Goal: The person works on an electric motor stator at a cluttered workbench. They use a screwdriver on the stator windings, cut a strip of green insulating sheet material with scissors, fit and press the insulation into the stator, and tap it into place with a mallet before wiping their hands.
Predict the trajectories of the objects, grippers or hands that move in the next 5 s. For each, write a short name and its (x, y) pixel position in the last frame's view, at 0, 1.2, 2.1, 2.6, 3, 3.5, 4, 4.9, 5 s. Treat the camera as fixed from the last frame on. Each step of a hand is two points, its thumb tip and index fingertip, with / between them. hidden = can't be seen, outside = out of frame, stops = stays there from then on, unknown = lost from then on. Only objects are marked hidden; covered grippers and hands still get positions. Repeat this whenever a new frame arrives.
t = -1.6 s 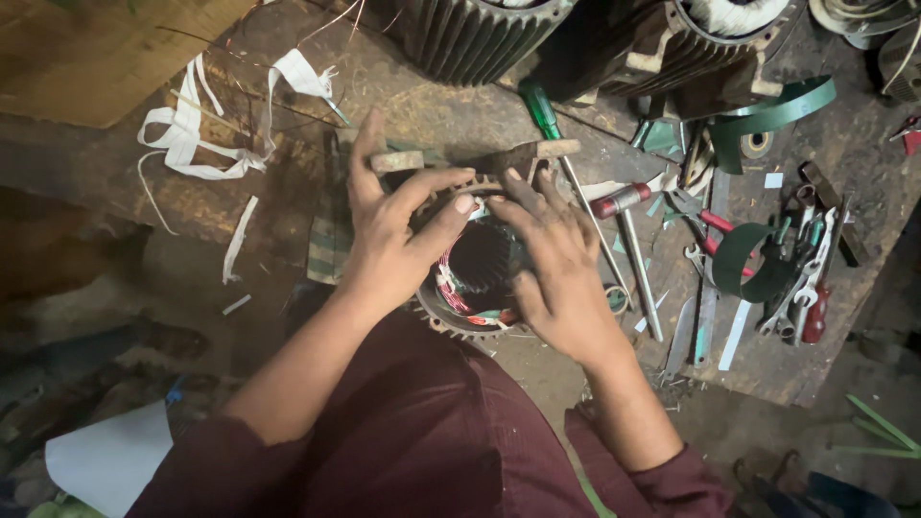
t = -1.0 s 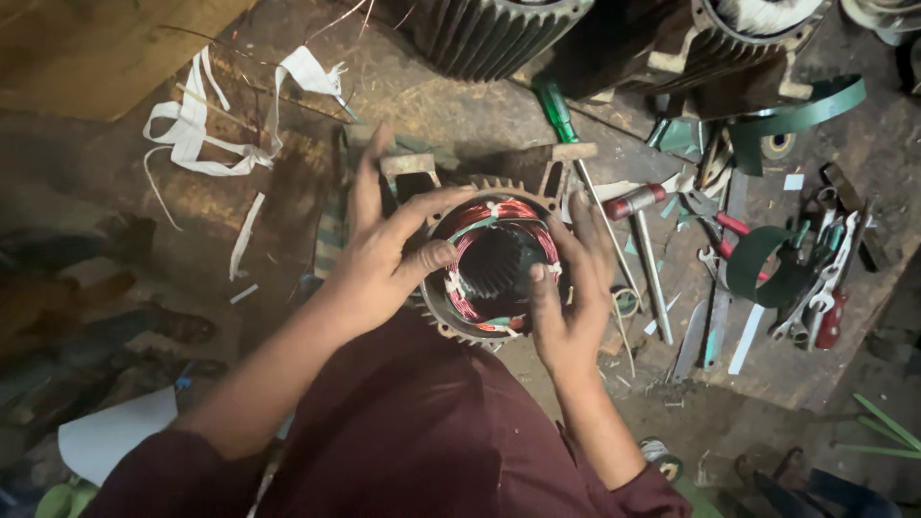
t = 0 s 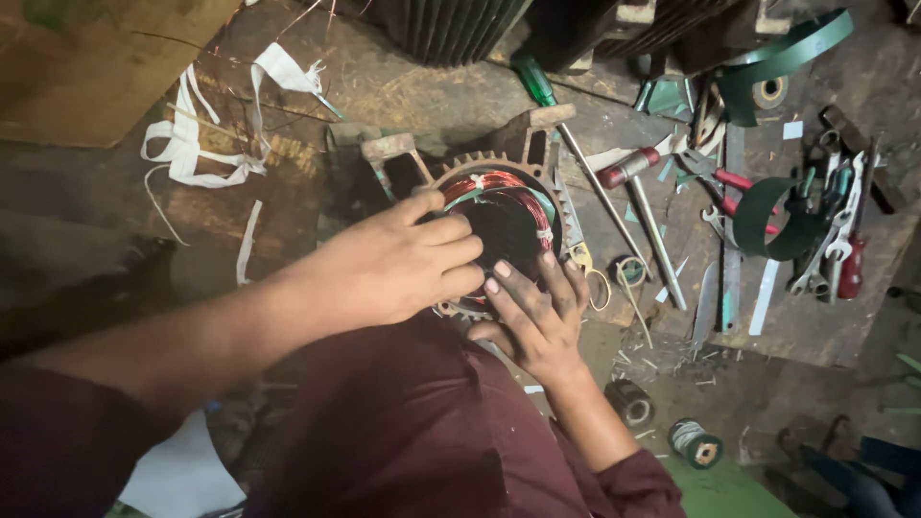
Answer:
finned motor stator with exposed copper windings: (489, 230) (486, 227) (485, 255) (485, 255) (485, 255) (477, 231) (466, 224) (485, 234) (485, 234)
long white cloth tape: (183, 147) (183, 147) (183, 147) (183, 147) (183, 147) (183, 147) (183, 147) (181, 137) (186, 118)
left hand: (445, 291)/(458, 281) (461, 299)/(489, 249) (454, 215)/(429, 90) (500, 109)/(449, 3) (464, 237)/(467, 189) (419, 275)/(442, 258) (396, 264)/(441, 238) (260, 147)/(245, 141) (266, 121)/(240, 116)
right hand: (465, 330)/(489, 283) (471, 316)/(497, 282) (601, 221)/(651, 156) (563, 90)/(590, 1) (611, 237)/(644, 165) (464, 318)/(476, 265) (476, 316)/(478, 274) (590, 274)/(590, 257) (582, 280)/(581, 263)

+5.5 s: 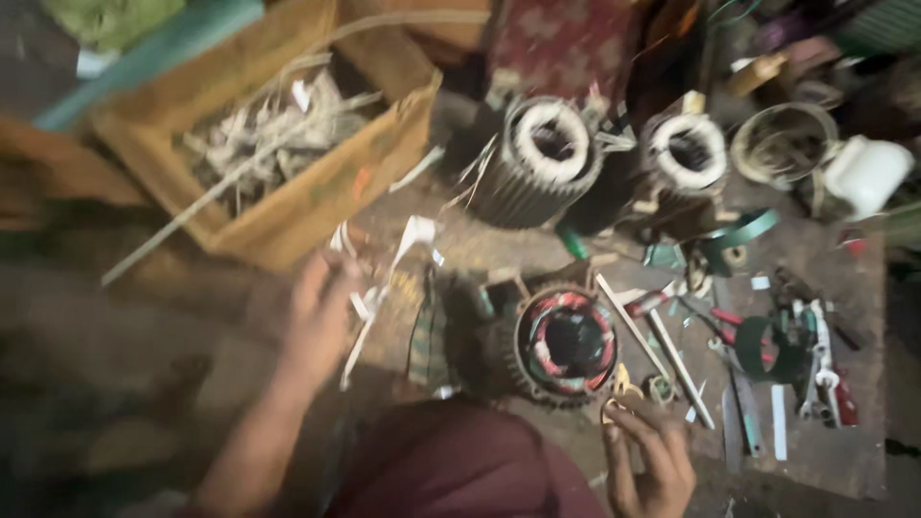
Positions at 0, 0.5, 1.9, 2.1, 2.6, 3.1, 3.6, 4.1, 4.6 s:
long white cloth tape: (364, 295) (417, 296) (538, 428) (539, 434) (560, 497) outside (584, 415) (428, 352) (293, 263)
twisted copper wire needle: hidden (565, 327) (688, 385) (684, 379) (775, 403) hidden hidden hidden hidden
left hand: (360, 268)/(364, 274) (441, 375)/(447, 347) (644, 426)/(626, 415) (643, 437)/(620, 425) outside outside/(575, 517) (511, 391)/(545, 353) (558, 506)/(584, 497) (239, 225)/(245, 192)
right hand: (604, 410)/(606, 396) (484, 362)/(468, 344) (660, 421)/(637, 404) (665, 430)/(650, 426) outside (711, 452)/(694, 467) (694, 439)/(685, 455) (753, 479)/(728, 482) outside

